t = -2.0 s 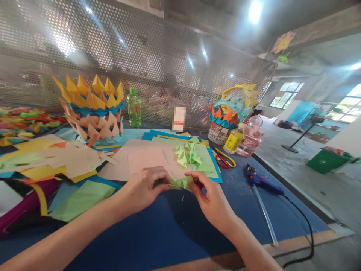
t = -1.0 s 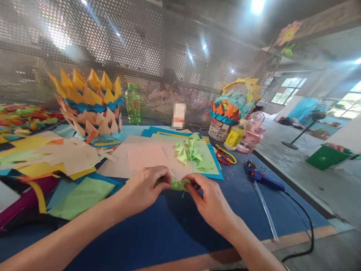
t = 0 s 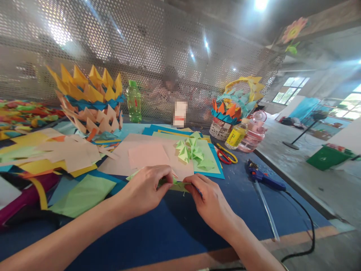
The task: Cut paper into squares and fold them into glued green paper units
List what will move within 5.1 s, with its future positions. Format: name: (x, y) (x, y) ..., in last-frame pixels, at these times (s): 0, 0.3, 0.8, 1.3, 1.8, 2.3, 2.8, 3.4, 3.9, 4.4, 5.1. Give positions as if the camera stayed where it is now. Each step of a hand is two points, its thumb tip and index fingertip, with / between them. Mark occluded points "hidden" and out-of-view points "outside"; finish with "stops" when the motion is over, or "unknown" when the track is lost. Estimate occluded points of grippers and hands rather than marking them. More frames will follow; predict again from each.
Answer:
strip of joined green paper units: (172, 186) (172, 186) (135, 176) (137, 175) (140, 173) (140, 174) (136, 174) (139, 168) (133, 161) (168, 166) (151, 165)
left hand: (167, 183)/(169, 187) (166, 183)/(169, 187) (167, 183)/(169, 189) (169, 185)/(172, 193) (173, 187)/(172, 198) (176, 189)/(184, 185) (179, 188)/(177, 199) (176, 188)/(176, 199) (170, 174)/(172, 180) (164, 163)/(168, 160) (183, 174)/(187, 177)
right hand: (189, 185)/(182, 187) (189, 186)/(182, 188) (186, 189)/(184, 189) (185, 192)/(185, 195) (187, 192)/(185, 196) (186, 193)/(180, 193) (182, 194)/(180, 196) (179, 197)/(180, 198) (175, 204)/(181, 172) (196, 180)/(195, 185) (207, 178)/(197, 178)

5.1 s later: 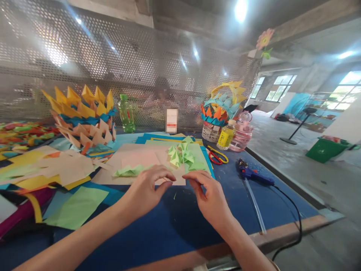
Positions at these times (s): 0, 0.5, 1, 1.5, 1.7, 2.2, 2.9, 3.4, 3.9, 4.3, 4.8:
left hand: (171, 178)/(174, 181) (183, 176)/(183, 182) (179, 182)/(180, 184) (182, 185)/(182, 189) (182, 187)/(184, 186) (185, 195)/(181, 197) (177, 177)/(175, 187) (182, 257)/outside (169, 223)/(164, 232) (179, 198)/(176, 201) (178, 239)/(185, 242)
right hand: (192, 180)/(183, 180) (189, 188)/(175, 172) (186, 191)/(174, 177) (191, 182)/(184, 168) (187, 184)/(182, 169) (178, 193)/(178, 172) (199, 176)/(190, 171) (198, 179)/(188, 173) (196, 182)/(185, 175) (196, 184)/(186, 175) (197, 185)/(186, 177)

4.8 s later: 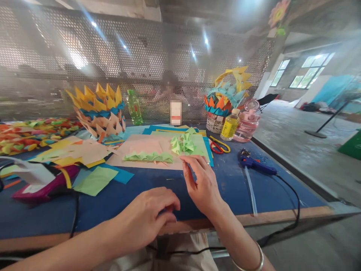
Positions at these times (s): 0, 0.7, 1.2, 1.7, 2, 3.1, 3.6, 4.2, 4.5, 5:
strip of joined green paper units: (148, 158) (148, 158) (148, 158) (148, 158) (148, 158) (130, 156) (130, 157) (133, 155) (134, 155) (129, 159)
blue hot glue gun: (256, 163) (256, 163) (256, 163) (256, 163) (256, 163) (248, 161) (199, 147) (191, 160) (189, 162) (187, 161)
left hand: (169, 209)/(176, 212) (166, 176)/(166, 179) unknown
right hand: (187, 166)/(178, 159) (184, 169)/(177, 161) (186, 168)/(179, 161) (180, 174)/(174, 172) (189, 171)/(184, 169) (259, 168)/(255, 155) (204, 158)/(203, 160) (194, 169)/(194, 160) (194, 174)/(192, 163) (190, 174)/(191, 166)

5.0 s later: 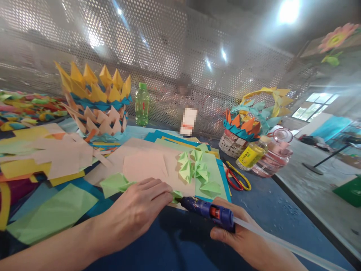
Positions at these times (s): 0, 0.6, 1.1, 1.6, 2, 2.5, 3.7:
strip of joined green paper units: (122, 184) (120, 183) (116, 181) (109, 181) (109, 182) (113, 180) (109, 192)
blue hot glue gun: (211, 212) (211, 212) (212, 210) (215, 206) (274, 203) (313, 222) (328, 246)
folded green paper unit: (210, 189) (210, 189) (210, 189) (210, 189) (210, 189) (210, 189) (211, 220)
left hand: (165, 199)/(170, 206) (162, 200)/(169, 205) (160, 197)/(168, 201) (159, 191)/(167, 195) (161, 194)/(170, 195) (160, 195)/(169, 192) (164, 202)/(166, 209)
right hand: (212, 233)/(206, 208) (212, 235)/(207, 221) (213, 233)/(206, 219) (213, 222)/(213, 215) (268, 212)/(269, 197) (314, 234)/(307, 218) (213, 216)/(215, 223)

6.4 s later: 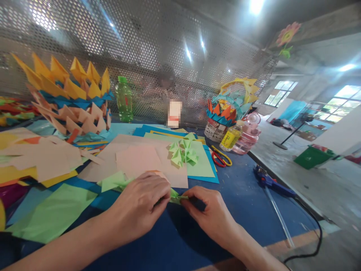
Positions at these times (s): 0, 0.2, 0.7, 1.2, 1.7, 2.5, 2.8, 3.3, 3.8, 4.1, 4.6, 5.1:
strip of joined green paper units: (123, 182) (125, 180) (127, 182) (129, 178) (139, 170) (164, 167) (163, 170) (167, 171) (158, 169) stops
folded green paper unit: (180, 198) (183, 197) (186, 202) (181, 206) (179, 210) hidden hidden hidden hidden hidden hidden hidden
folded green paper unit: (176, 157) (176, 157) (176, 157) (176, 157) (176, 157) (176, 157) (176, 157) (176, 157) (176, 157) (176, 155) (182, 153) (199, 188)
left hand: (166, 193)/(166, 204) (169, 196)/(167, 207) (170, 200)/(169, 211) (175, 201)/(172, 209) (173, 203)/(168, 214) (165, 169)/(164, 171) (164, 166)/(168, 161) (166, 174)/(170, 171) (174, 152)/(172, 154) (176, 154)/(171, 155) (180, 158)/(179, 158) (192, 183)/(201, 183)
right hand: (185, 201)/(181, 204) (182, 204)/(180, 188) (181, 207)/(179, 208) (181, 206)/(179, 212) (180, 210)/(178, 217) (198, 193)/(188, 190) (199, 194)/(190, 189) (234, 193)/(224, 194) (217, 198)/(210, 193) (217, 201)/(210, 197) (216, 201)/(209, 199) (219, 186)/(200, 184)

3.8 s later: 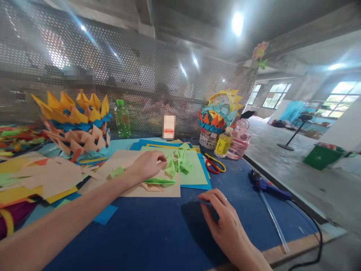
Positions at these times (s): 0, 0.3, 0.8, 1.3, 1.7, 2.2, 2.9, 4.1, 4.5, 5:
strip of joined green paper units: (151, 181) (151, 181) (151, 181) (151, 181) (151, 181) (151, 181) (134, 176) (125, 176) stops
blue hot glue gun: (267, 187) (267, 187) (267, 187) (267, 187) (267, 187) (267, 187) (267, 187) (262, 183) (266, 165) (205, 181)
folded green paper unit: (170, 167) (170, 166) (175, 164) (186, 195) (182, 190) (179, 197) (193, 193) (195, 198) stops
left hand: (166, 163)/(165, 165) (168, 165)/(164, 166) (172, 168)/(171, 168) (179, 191)/(186, 190) (176, 203)/(181, 180) (176, 200)/(173, 203) (165, 186)/(170, 181) (163, 183)/(164, 190) (162, 187)/(164, 192) (160, 188)/(161, 193)
right hand: (206, 205)/(199, 200) (206, 207)/(198, 204) (205, 208)/(197, 206) (199, 192)/(186, 191) (188, 190)/(189, 198) (183, 199)/(181, 196) (203, 193)/(198, 185) (274, 191)/(267, 179) (264, 173)/(264, 166) (204, 196)/(201, 189)

